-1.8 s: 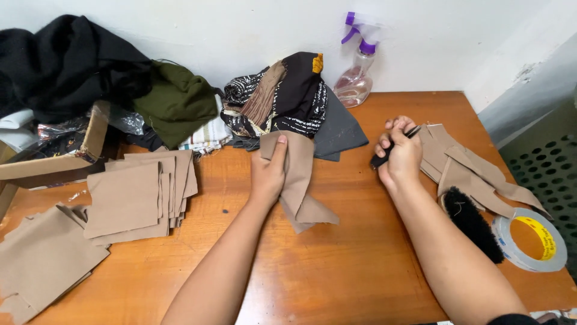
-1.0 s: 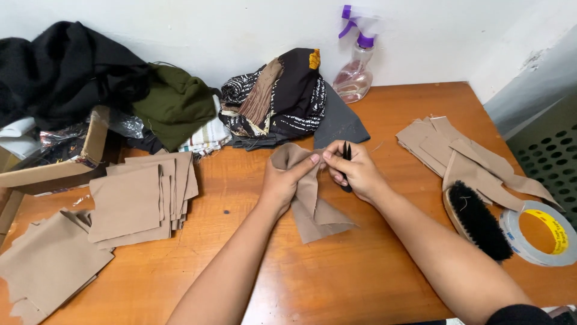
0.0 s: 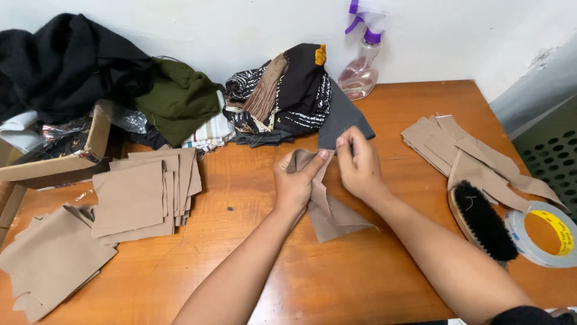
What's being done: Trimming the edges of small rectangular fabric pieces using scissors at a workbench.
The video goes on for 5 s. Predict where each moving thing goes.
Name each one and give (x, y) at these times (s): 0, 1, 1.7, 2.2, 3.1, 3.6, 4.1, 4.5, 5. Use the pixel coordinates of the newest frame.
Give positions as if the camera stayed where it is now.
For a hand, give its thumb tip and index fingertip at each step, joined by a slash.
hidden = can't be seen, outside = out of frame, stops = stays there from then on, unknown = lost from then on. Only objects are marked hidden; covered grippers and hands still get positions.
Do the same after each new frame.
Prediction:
tan fabric piece: (321, 199) (324, 197) (322, 192) (320, 195) (316, 192) (316, 196) (307, 191) (318, 197) (322, 200)
left hand: (326, 152)/(316, 160) (336, 152)/(329, 156) (317, 151)/(311, 166) (325, 147)/(319, 153) (319, 155)/(305, 159) (319, 152)/(309, 154) (300, 142)/(290, 148) (321, 148)/(312, 156) (325, 149)/(313, 167)
right hand: (343, 137)/(340, 149) (344, 137)/(342, 148) (330, 152)/(326, 152) (332, 150)/(331, 153) (331, 150)/(333, 156) (339, 144)/(338, 154) (336, 141)/(330, 148) (324, 156)/(324, 157) (334, 144)/(338, 149)

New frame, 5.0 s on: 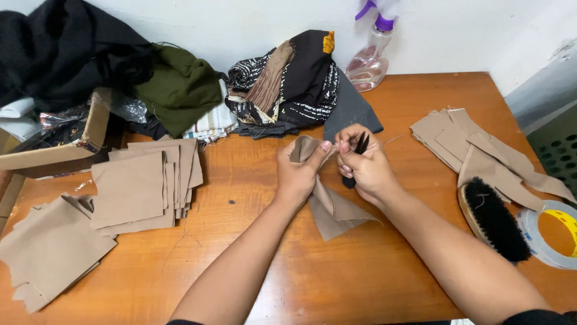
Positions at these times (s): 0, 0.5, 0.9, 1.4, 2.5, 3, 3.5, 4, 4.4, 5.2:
black thread snips: (357, 155) (332, 175) (331, 177) (333, 174) (351, 159) (365, 157) (360, 156) (365, 150) (352, 157) (342, 160)
left hand: (329, 142)/(316, 160) (311, 136)/(305, 162) (312, 136)/(313, 162) (315, 138)/(315, 163) (328, 145)/(322, 161) (315, 133)/(310, 141) (331, 144)/(318, 165) (336, 153)/(330, 154) (327, 141)/(318, 154) (304, 133)/(304, 149)
right hand: (338, 136)/(343, 142) (328, 151)/(314, 165) (328, 151)/(319, 170) (330, 146)/(324, 164) (333, 146)/(331, 147) (363, 132)/(364, 138) (341, 147)/(335, 144) (352, 129)/(349, 132) (323, 162)/(330, 155) (317, 168)/(320, 161)

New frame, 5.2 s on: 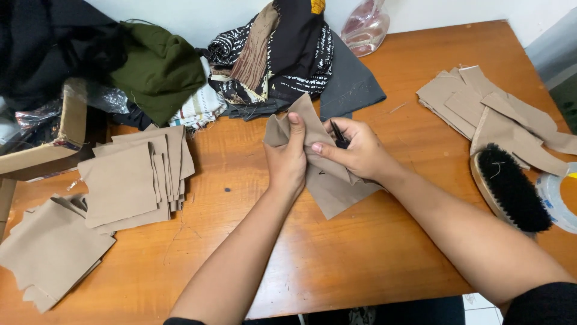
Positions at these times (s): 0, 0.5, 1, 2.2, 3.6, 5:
tan fabric piece: (323, 164) (327, 165) (330, 170) (332, 173) stops
black thread snips: (339, 136) (345, 127) (351, 132) (345, 141) stops
left hand: (294, 110)/(296, 127) (303, 115)/(294, 112) (320, 117)/(312, 113) (321, 117)/(310, 112) (321, 116)/(309, 111) (331, 121)/(318, 114)
right hand: (313, 147)/(315, 139) (326, 142)/(325, 133) (345, 103)/(330, 119) (331, 118)/(319, 131) (327, 114)/(312, 133) (335, 114)/(320, 131)

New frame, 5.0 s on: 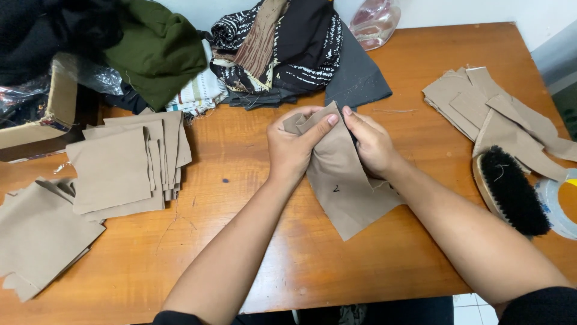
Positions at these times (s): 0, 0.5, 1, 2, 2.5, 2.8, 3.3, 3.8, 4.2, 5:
tan fabric piece: (339, 172) (338, 171) (338, 171) (336, 173) (324, 177) (322, 177) (320, 177) (338, 170) (337, 166) (331, 151)
black thread snips: (352, 134) (349, 132) (347, 129) (346, 125) (347, 125) (347, 127) (345, 126) (352, 120) (351, 114) (361, 108)
left hand: (340, 115)/(326, 106) (340, 117)/(327, 107) (339, 117)/(326, 106) (339, 119)/(325, 107) (335, 120)/(325, 105) (332, 121)/(322, 105) (331, 121)/(322, 105) (318, 104)/(317, 106) (280, 102)/(302, 121) (310, 105)/(310, 98)
right hand: (343, 107)/(327, 124) (343, 107)/(326, 128) (346, 105)/(327, 129) (347, 103)/(342, 136) (341, 104)/(347, 138) (341, 104)/(348, 138) (339, 105)/(347, 139) (345, 108)/(338, 123) (333, 125)/(335, 121) (335, 125)/(341, 111)

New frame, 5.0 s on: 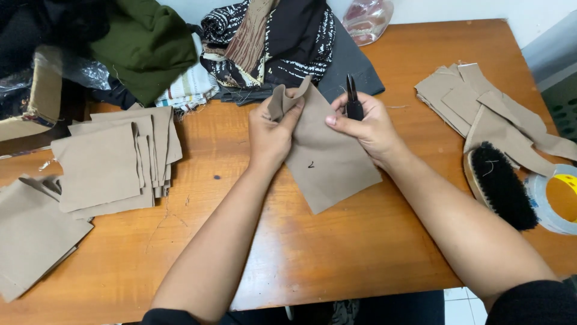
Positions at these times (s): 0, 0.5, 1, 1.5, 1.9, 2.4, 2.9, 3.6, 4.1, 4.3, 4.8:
tan fabric piece: (323, 147) (324, 146) (320, 146) (305, 130) (307, 131) (307, 133) (311, 136) stops
black thread snips: (353, 104) (348, 108) (355, 98) (334, 108) stops
left hand: (302, 101)/(301, 94) (336, 125)/(314, 104) (329, 133)/(304, 90) (320, 109)/(284, 81) (321, 114)/(287, 83) (323, 117)/(292, 83) (328, 126)/(295, 87) (329, 129)/(294, 84) (328, 124)/(293, 86) (328, 126)/(294, 87) (330, 128)/(295, 87)
right hand: (327, 120)/(333, 107) (324, 124)/(331, 111) (334, 104)/(334, 104) (335, 106)/(325, 122) (340, 108)/(323, 120) (338, 105)/(321, 116) (337, 109)/(326, 120) (336, 103)/(319, 121) (338, 105)/(326, 125) (339, 105)/(324, 125) (340, 103)/(322, 120)

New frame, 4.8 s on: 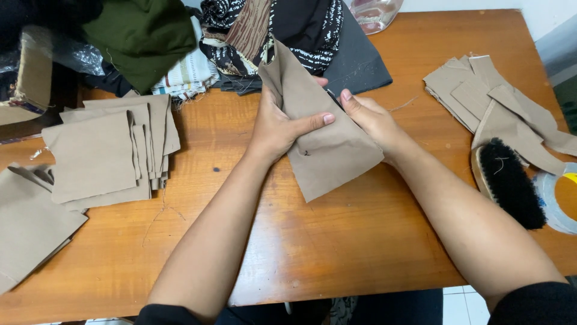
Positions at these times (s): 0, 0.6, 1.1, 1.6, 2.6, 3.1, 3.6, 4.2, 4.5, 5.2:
tan fabric piece: (317, 127) (319, 128) (319, 128) (319, 128) (317, 128) (324, 131) (331, 136) (333, 153) (336, 157) (321, 146)
black thread snips: (339, 102) (338, 102) (343, 108) (341, 105) (340, 105) (372, 84) (391, 76) (371, 85) (361, 98) (363, 91)
left hand: (338, 120)/(302, 75) (338, 124)/(305, 75) (338, 125)/(305, 74) (338, 127)/(306, 74) (337, 125)/(303, 73) (348, 132)/(296, 62) (341, 141)/(295, 67) (342, 98)/(347, 87) (341, 103)/(344, 107) (325, 88)/(314, 78)
right hand: (347, 94)/(328, 111) (350, 94)/(330, 115) (350, 96)/(331, 119) (347, 90)/(327, 119) (345, 89)/(325, 119) (350, 84)/(350, 85) (379, 67)/(366, 78) (349, 85)/(349, 85) (326, 105)/(335, 96) (344, 87)/(342, 98)

